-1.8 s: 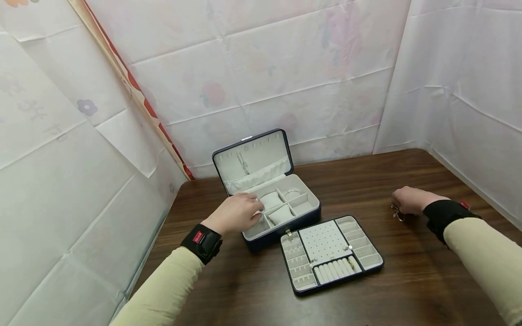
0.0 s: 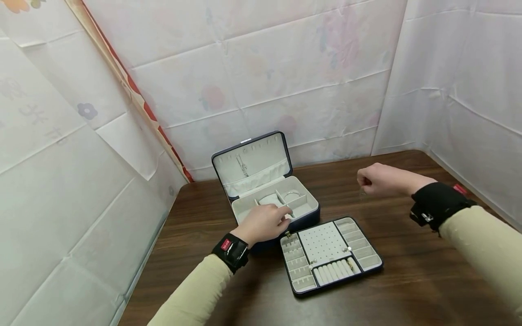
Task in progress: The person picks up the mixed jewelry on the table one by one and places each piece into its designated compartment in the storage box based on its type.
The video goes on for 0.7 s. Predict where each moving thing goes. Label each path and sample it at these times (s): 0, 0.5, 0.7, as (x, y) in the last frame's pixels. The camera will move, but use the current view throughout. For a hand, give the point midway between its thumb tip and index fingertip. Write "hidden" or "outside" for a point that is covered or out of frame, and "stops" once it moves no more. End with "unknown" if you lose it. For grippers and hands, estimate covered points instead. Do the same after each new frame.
thin silver chain necklace: (362, 194) (349, 189) (342, 189)
left hand: (283, 218) (295, 210) (298, 205)
right hand: (359, 188) (346, 183) (339, 183)

